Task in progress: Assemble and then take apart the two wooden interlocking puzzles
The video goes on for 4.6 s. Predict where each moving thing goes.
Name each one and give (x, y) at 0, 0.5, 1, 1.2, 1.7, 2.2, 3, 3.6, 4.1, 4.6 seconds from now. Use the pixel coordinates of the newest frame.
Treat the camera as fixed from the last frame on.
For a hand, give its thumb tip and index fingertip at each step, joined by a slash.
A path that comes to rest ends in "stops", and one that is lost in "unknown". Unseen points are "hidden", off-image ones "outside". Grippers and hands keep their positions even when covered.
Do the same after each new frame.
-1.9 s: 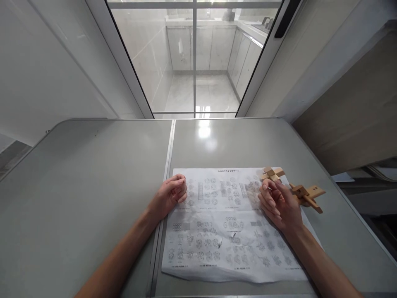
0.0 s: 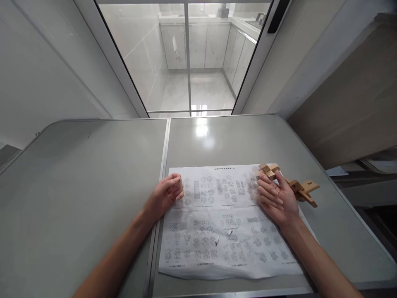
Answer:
light wooden notched block: (269, 171) (265, 171) (237, 178) (214, 183) (197, 202) (194, 205) (195, 203) (195, 202) stops
light wooden block with narrow neck: (270, 171) (266, 171) (237, 179) (215, 183) (198, 202) (196, 203) (196, 200) (196, 199) stops
light wooden block with marked end: (270, 171) (266, 171) (237, 178) (214, 184) (195, 199) (192, 200) (192, 197) (194, 196) stops
left hand: (181, 178)/(175, 187) (181, 179)/(176, 187) (183, 183)/(180, 189) (185, 186)/(187, 187) (194, 217)/(206, 189) (195, 228)/(204, 194) (198, 226)/(205, 192) (197, 223)/(205, 189) stops
right hand: (272, 172)/(272, 181) (266, 175)/(266, 191) (234, 186)/(242, 213) (210, 193)/(226, 217) (193, 214)/(204, 226) (199, 214)/(203, 227) (198, 212)/(202, 225) (197, 210)/(203, 224) stops

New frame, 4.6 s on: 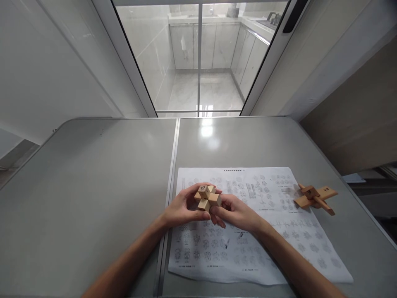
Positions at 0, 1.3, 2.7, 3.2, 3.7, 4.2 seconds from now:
light wooden block with marked end: (205, 194) (212, 199) (214, 204) (215, 199) (212, 195) (208, 197)
left hand: (211, 221)/(216, 189) (217, 221)/(215, 186) (217, 222)/(214, 189) (217, 215)/(212, 189) (214, 212)/(210, 186) (216, 210)/(211, 184)
right hand: (208, 209)/(215, 222) (210, 204)/(213, 203) (215, 204)/(214, 206) (213, 204)/(211, 195) (212, 201)/(211, 191) (212, 199)/(209, 194)

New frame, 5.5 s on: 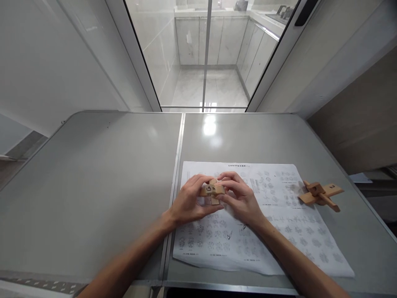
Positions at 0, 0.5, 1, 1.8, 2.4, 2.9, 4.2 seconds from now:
light wooden notched block: (214, 194) (215, 194) (199, 175) (189, 170) stops
light wooden block with narrow neck: (212, 190) (214, 187) (220, 180) (220, 180) (217, 181) (214, 181) (195, 167)
light wooden block with marked end: (210, 190) (218, 185) (225, 179) (224, 179) (222, 180) stops
left hand: (224, 209)/(218, 184) (224, 207)/(218, 184) (207, 184)/(199, 166) (198, 174)/(194, 161) (212, 188)/(206, 194) (209, 183)/(206, 192) (193, 170)/(188, 181)
right hand: (217, 194)/(216, 190) (220, 190)/(218, 187) (226, 182)/(223, 177) (225, 183)/(222, 178) (222, 186)/(219, 185) (216, 190)/(215, 193) (217, 190)/(229, 198)

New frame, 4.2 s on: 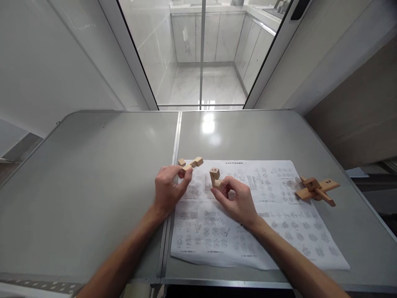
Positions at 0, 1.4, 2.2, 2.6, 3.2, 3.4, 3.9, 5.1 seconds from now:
light wooden block with narrow neck: (191, 166) (182, 170) stops
light wooden block with marked end: (215, 178) (214, 172) (193, 165) stops
brown notched wooden slat: (319, 192) (319, 192) (319, 192) (319, 192) (319, 192) (323, 193) (303, 192) (227, 225)
brown wooden slat with side notch: (317, 189) (317, 189) (317, 189) (317, 189) (317, 189) (319, 190) (299, 191) (223, 222)
brown wooden slat with central slot: (312, 185) (312, 185) (312, 185) (312, 185) (312, 185) (314, 185) (300, 188) (223, 223)
left hand: (189, 169)/(184, 180) (187, 177)/(174, 184) (185, 180)/(173, 186) (189, 180)/(177, 189) (200, 185)/(186, 198) (203, 192)/(188, 204) (202, 196)/(187, 210) (226, 266)/(235, 205)
right hand: (213, 188)/(225, 196) (212, 180)/(221, 188) (196, 170)/(199, 172) (216, 194)/(212, 184) (331, 194)/(326, 195) (328, 198)/(336, 204) (298, 200)/(294, 208) (235, 226)/(240, 247)

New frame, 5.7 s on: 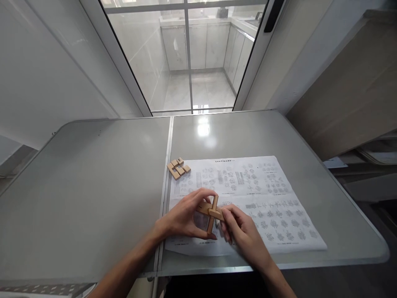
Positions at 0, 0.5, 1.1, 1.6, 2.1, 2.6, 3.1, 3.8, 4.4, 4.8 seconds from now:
brown notched wooden slat: (213, 213) (212, 209) (239, 194) (228, 197) (223, 196) stops
brown wooden slat with side notch: (212, 216) (213, 216) (210, 212) (211, 213) (211, 212) (210, 212) (210, 217) (213, 217) (223, 224) (217, 207)
brown wooden slat with central slot: (211, 212) (211, 209) (211, 205) (211, 205) (212, 204) (212, 204) (216, 198) (223, 198) (239, 226) (248, 198)
left hand: (217, 241)/(218, 198) (216, 239)/(217, 198) (214, 239)/(214, 194) (215, 240)/(214, 193) (215, 237)/(214, 193) (215, 239)/(215, 193) (213, 243)/(216, 195) (218, 201)/(220, 214) (234, 220)/(221, 231) (218, 204)/(212, 211)
right hand: (223, 209)/(220, 223) (224, 205)/(220, 215) (251, 197)/(244, 204) (236, 197)/(232, 202) (231, 198)/(232, 202) (225, 209)/(221, 208) (229, 203)/(225, 201) (239, 209)/(237, 208) (235, 217)/(223, 219) (248, 195)/(242, 196)

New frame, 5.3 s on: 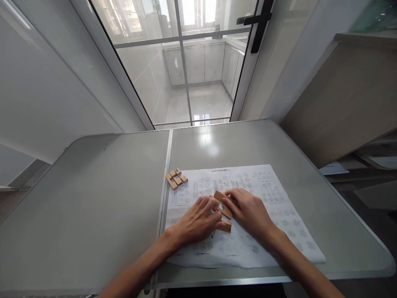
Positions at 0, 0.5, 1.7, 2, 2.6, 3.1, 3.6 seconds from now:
brown notched wooden slat: (224, 210) (224, 208) (190, 206) (188, 204) (182, 203) stops
brown wooden slat with side notch: (220, 225) (219, 218) (188, 214) (185, 212) (181, 210) stops
brown wooden slat with central slot: (225, 199) (227, 200) (190, 200) (188, 197) (184, 195) stops
left hand: (221, 221)/(216, 222) (221, 209)/(225, 198) (195, 208)/(197, 196) (191, 205)/(193, 194) (191, 203)/(180, 185) stops
right hand: (225, 197)/(225, 199) (252, 212)/(248, 208) (254, 216)/(249, 215) stops

